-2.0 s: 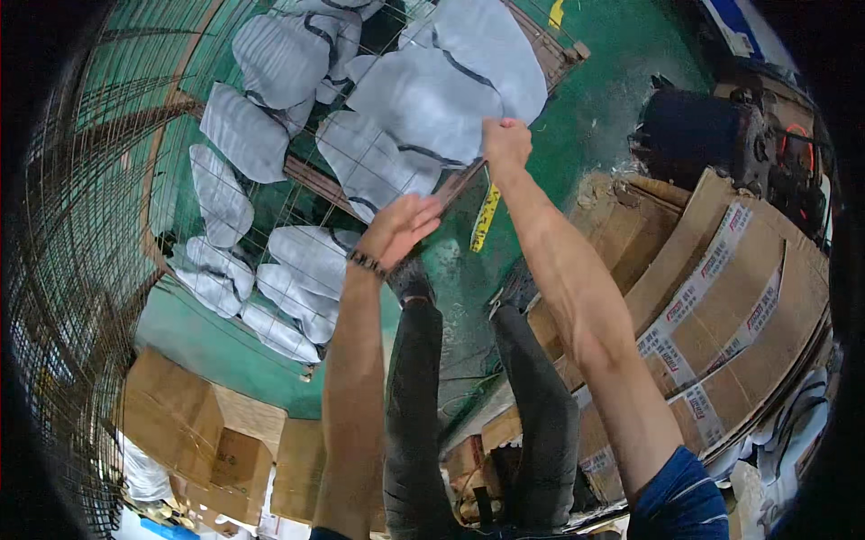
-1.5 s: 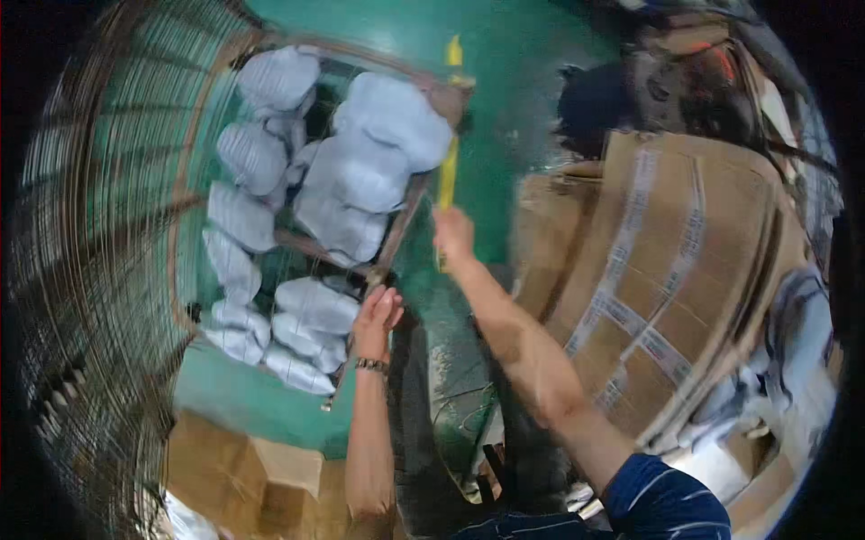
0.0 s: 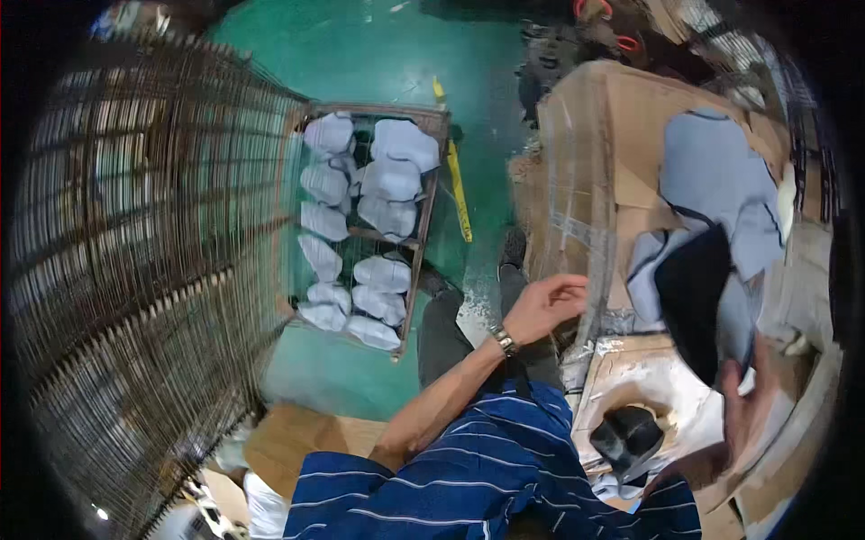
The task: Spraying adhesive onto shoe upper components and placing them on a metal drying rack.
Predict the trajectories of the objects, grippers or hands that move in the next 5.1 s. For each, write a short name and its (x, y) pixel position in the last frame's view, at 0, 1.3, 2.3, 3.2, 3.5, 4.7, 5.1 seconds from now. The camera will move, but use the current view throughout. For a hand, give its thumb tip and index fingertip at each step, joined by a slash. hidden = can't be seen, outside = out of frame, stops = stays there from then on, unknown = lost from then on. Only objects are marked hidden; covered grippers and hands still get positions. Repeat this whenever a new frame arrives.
grey fabric shoe upper: (651, 277) (651, 277) (647, 291) (377, 356) (372, 373) (309, 295) (314, 294)
grey fabric shoe upper: (703, 300) (648, 255) (703, 325) (415, 337) (336, 362) (305, 260) (313, 262)
left hand: (587, 306)/(591, 282) (381, 265)/(383, 266) (622, 326)/(624, 301) (339, 385)/(340, 372) (337, 390)/(339, 383) (322, 315)/(322, 315) (333, 311)/(335, 310)
right hand: (750, 363)/(768, 329) (468, 294)/(472, 279) (699, 358)/(708, 340) (465, 310)/(467, 302) (354, 345)/(340, 340) (324, 282)/(321, 276) (333, 305)/(322, 302)

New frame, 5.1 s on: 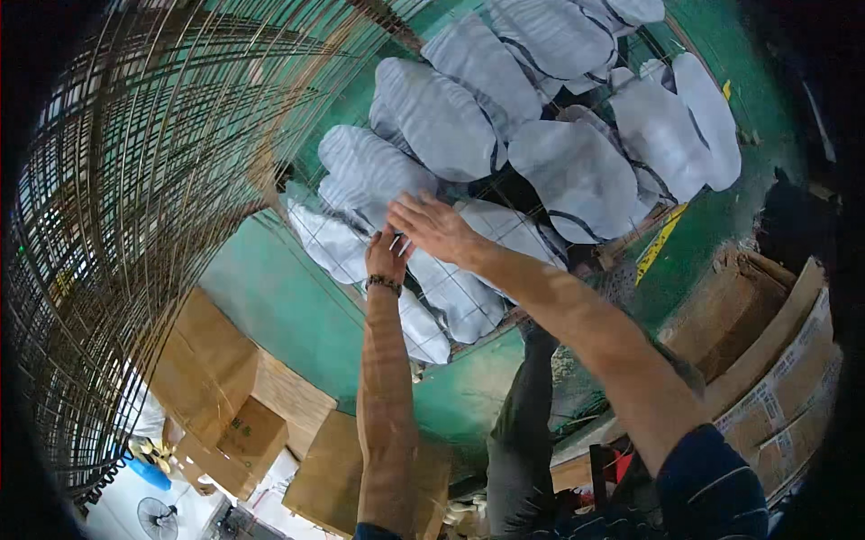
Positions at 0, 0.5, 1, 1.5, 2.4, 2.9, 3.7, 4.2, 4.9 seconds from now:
left hand: (385, 228)/(388, 227) (360, 251)/(367, 252) (375, 316)/(378, 310) (555, 346)/(560, 330) outside outside outside outside unknown
right hand: (409, 228)/(391, 209) (392, 227)/(391, 216) (410, 232)/(392, 211) (633, 370)/(629, 365) outside outside outside outside unknown

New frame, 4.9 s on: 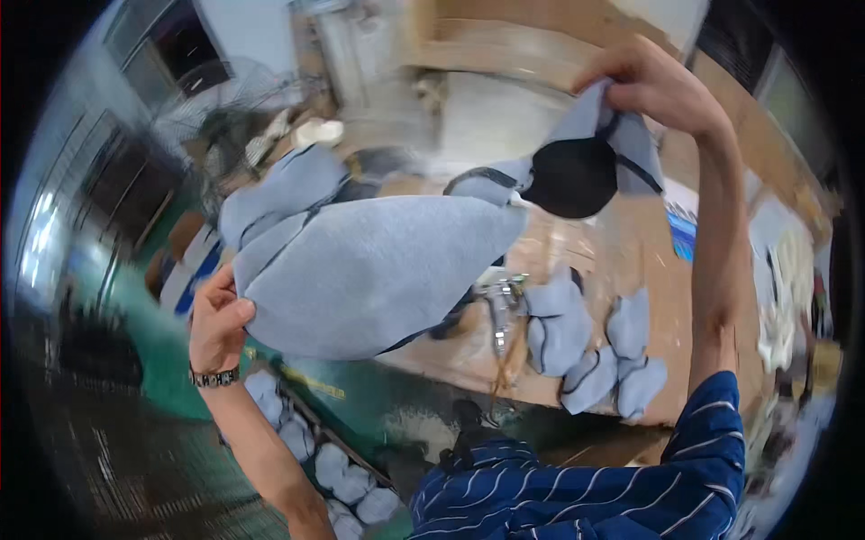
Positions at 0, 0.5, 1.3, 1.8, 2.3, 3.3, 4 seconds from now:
grey fabric shoe upper: (595, 155) (285, 281) (237, 432) (233, 404) (286, 469) (349, 533) (349, 533)
grey fabric shoe upper: (372, 274) (276, 522) outside outside outside (396, 518) (349, 536)
grey fabric shoe upper: (487, 182) (272, 447) (283, 511) (318, 524) outside (383, 526) (349, 535)
left hand: (246, 306)/(254, 257) outside outside outside outside (407, 524)/(413, 524) outside
right hand: (608, 81)/(572, 70) (209, 258)/(199, 258) (209, 433)/(211, 441) (206, 402)/(207, 403) (272, 476)/(272, 477) (368, 536)/(354, 533) (355, 512)/(357, 513)

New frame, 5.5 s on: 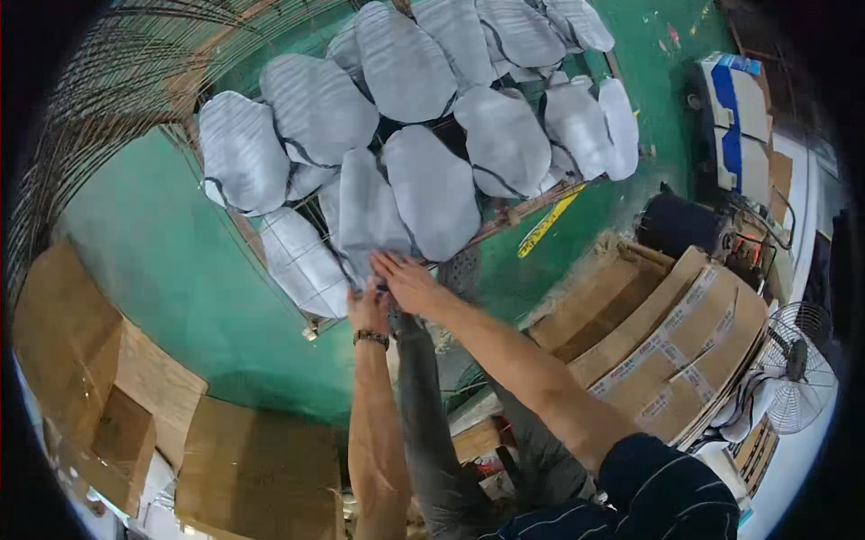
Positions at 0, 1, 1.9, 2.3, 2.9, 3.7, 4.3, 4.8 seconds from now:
grey fabric shoe upper: (372, 216) (353, 241) stops
grey fabric shoe upper: hidden hidden outside outside outside (279, 267) (301, 274) (251, 279)
left hand: (344, 294)/(322, 290) (472, 493)/(471, 427) outside outside outside/(452, 539) (263, 295)/(261, 291) (278, 299)/(262, 290) (226, 302)/(212, 294)
right hand: (369, 300)/(345, 267) (553, 525)/(555, 510) outside outside outside (461, 477)/(463, 464) (459, 473)/(459, 462) (444, 473)/(441, 461)

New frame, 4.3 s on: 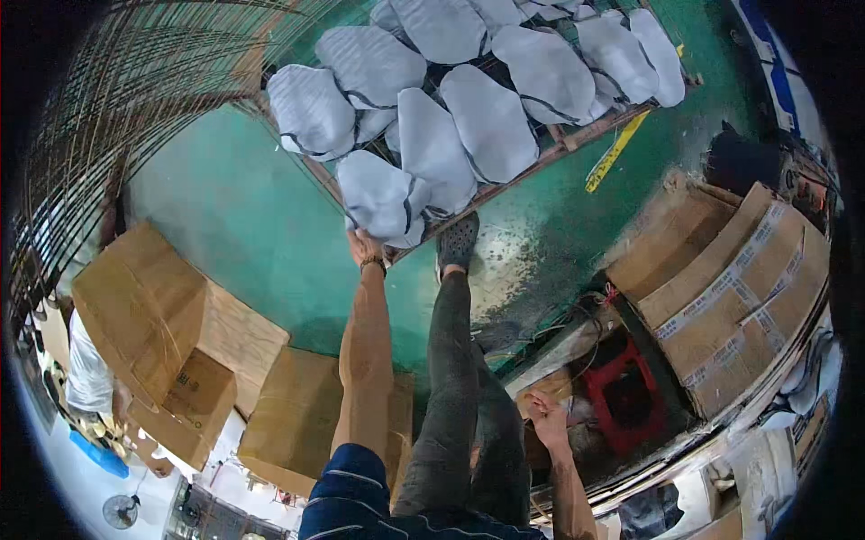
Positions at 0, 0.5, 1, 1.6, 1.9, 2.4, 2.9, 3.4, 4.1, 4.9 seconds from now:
grey fabric shoe upper: (381, 197) (333, 200) (360, 191) (365, 204) (365, 204) (365, 204) (365, 204) (365, 204) (365, 204) hidden
left hand: (361, 227)/(346, 221) (310, 229)/(298, 227) (351, 233)/(319, 235) (280, 256)/(285, 255) (277, 271)/(255, 256) unknown
right hand: (529, 403)/(531, 390) (513, 399)/(512, 387) (516, 387)/(518, 378) (407, 196)/(401, 202) (395, 267)/(407, 290) (553, 386)/(549, 393) (570, 438)/(560, 438) (565, 456)/(554, 462) (552, 500)/(542, 491) (490, 514)/(488, 502)

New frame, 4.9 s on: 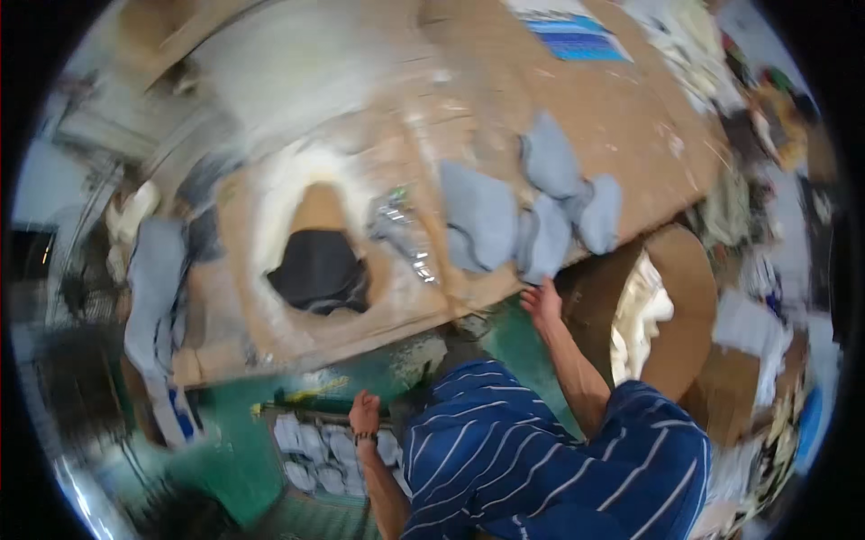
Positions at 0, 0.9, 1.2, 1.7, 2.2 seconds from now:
grey fabric shoe upper: (158, 256) (158, 256) (158, 256) (164, 258) (134, 258)
left hand: (372, 403)/(359, 395) (239, 384)/(236, 381) (145, 315)/(135, 321) (142, 278)/(123, 279) (97, 283)/(77, 256)
right hand: (530, 269)/(522, 277) (383, 322)/(385, 325) (366, 378)/(378, 373) (386, 405)/(393, 399) (288, 358)/(295, 342)

